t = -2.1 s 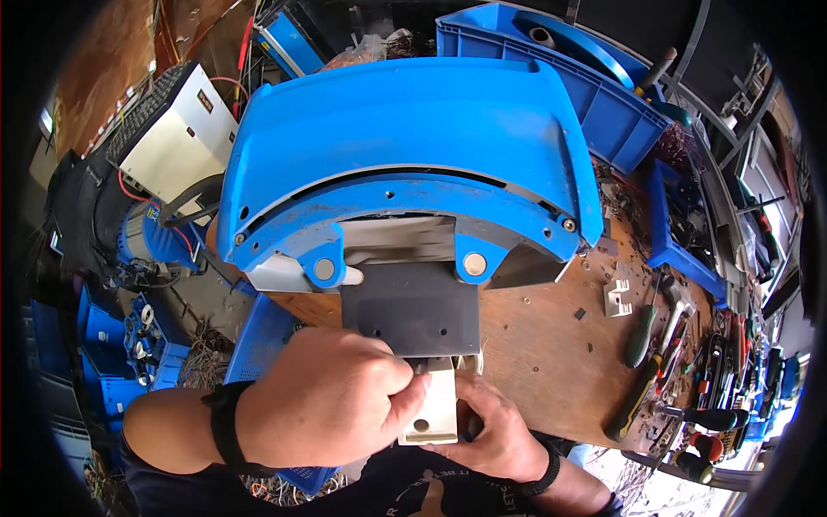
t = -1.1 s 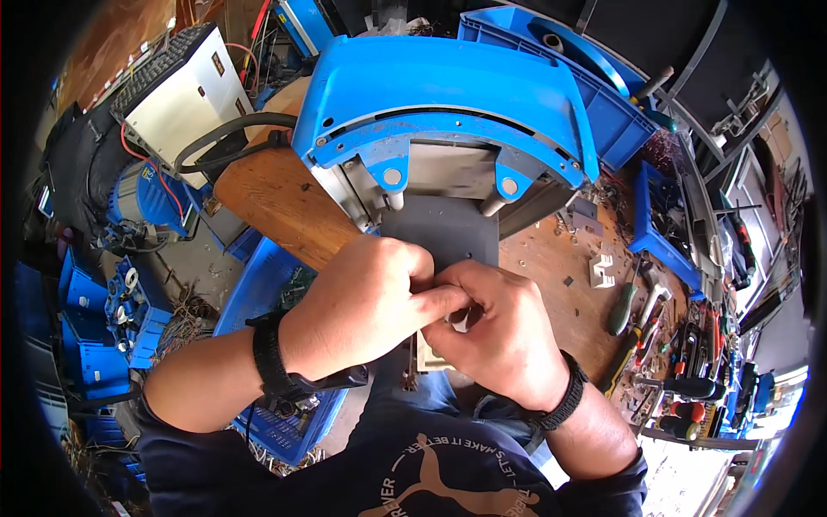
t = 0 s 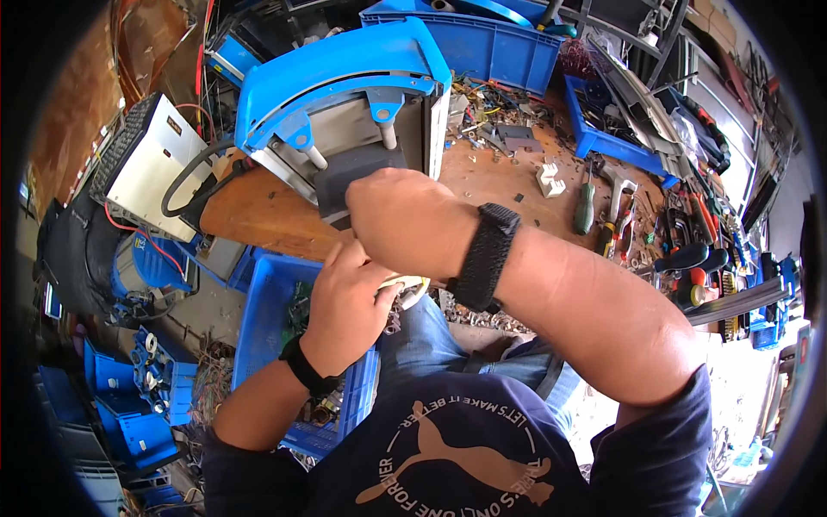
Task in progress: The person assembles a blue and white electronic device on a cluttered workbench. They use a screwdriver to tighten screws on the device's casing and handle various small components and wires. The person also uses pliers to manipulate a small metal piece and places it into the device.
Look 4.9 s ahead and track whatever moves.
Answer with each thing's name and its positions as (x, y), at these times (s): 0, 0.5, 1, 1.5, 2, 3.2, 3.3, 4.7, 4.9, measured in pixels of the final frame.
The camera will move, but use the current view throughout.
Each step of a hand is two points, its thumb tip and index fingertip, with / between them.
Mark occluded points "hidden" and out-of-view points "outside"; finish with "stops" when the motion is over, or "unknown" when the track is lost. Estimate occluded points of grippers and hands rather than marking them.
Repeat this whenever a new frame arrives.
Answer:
cream plastic block with two round holes: (406, 282) (399, 266) (394, 260) (386, 250) (388, 253) hidden hidden (508, 252) (530, 240)
thin dark hex key: hidden hidden hidden hidden hidden hidden hidden (607, 263) (619, 291)
left hand: (396, 285)/(397, 268) (395, 288)/(388, 275) (398, 291)/(396, 276) (406, 305)/(392, 289) (403, 306)/(387, 285) (389, 312)/(388, 295) (387, 308)/(388, 287) (515, 290)/(508, 278) (534, 269)/(529, 261)
right hand: (373, 228)/(381, 224) (380, 214)/(384, 213) (389, 220)/(391, 217) (390, 213)/(389, 203) (388, 220)/(386, 211) (370, 237)/(360, 226) (361, 244)/(349, 233) (644, 297)/(637, 280) (657, 328)/(650, 312)

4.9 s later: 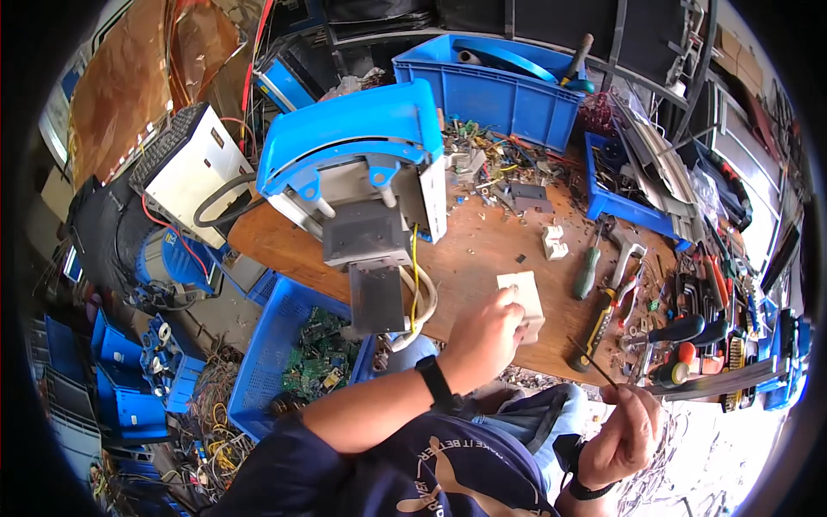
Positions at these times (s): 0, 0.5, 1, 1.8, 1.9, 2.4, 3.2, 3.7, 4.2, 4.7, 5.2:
cream plastic block with two round holes: (521, 302) (535, 289) (533, 296) (533, 296) (533, 296) (533, 296) (533, 296) (533, 296) (534, 293) (526, 279) (543, 249)
thin dark hex key: (593, 363) (588, 380) (560, 376) (539, 365) (529, 362) (502, 352) (510, 375) (481, 394) (457, 341) (468, 288) (476, 240)
left hand: (522, 330)/(518, 322) (541, 321)/(533, 306) (426, 397)/(424, 388) (415, 355)/(405, 325) (426, 354)/(419, 321) (433, 356)/(427, 322) (354, 361)/(350, 348) (470, 404)/(477, 387) (453, 361)/(450, 374) (481, 286)/(488, 292) (485, 252)/(488, 257)
right hand: (628, 404)/(621, 387) (614, 412)/(612, 396) (603, 393)/(596, 382) (587, 372)/(588, 350) (580, 385)/(585, 355) (561, 359)/(551, 347) (550, 385)/(544, 370) (513, 395)/(503, 381) (532, 319)/(565, 284) (516, 299)/(548, 283) (570, 261)/(539, 255)

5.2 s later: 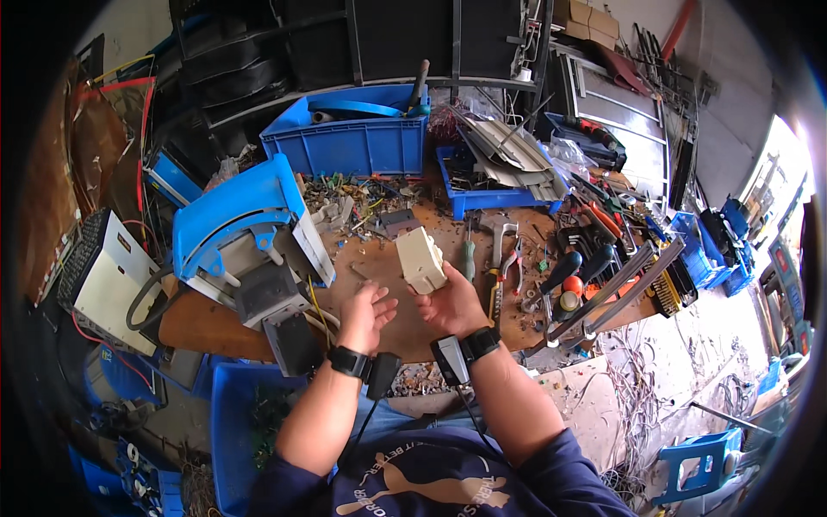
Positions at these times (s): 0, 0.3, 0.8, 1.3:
cream plastic block with two round holes: (420, 260) (408, 257) (384, 284) (361, 287)
left hand: (372, 281)/(378, 284) (370, 281)/(374, 279) (388, 291)/(392, 293) (319, 297)/(383, 284)
right hand: (445, 261)/(417, 266) (433, 261)/(402, 266) (401, 283)/(392, 282) (410, 265)/(410, 256)

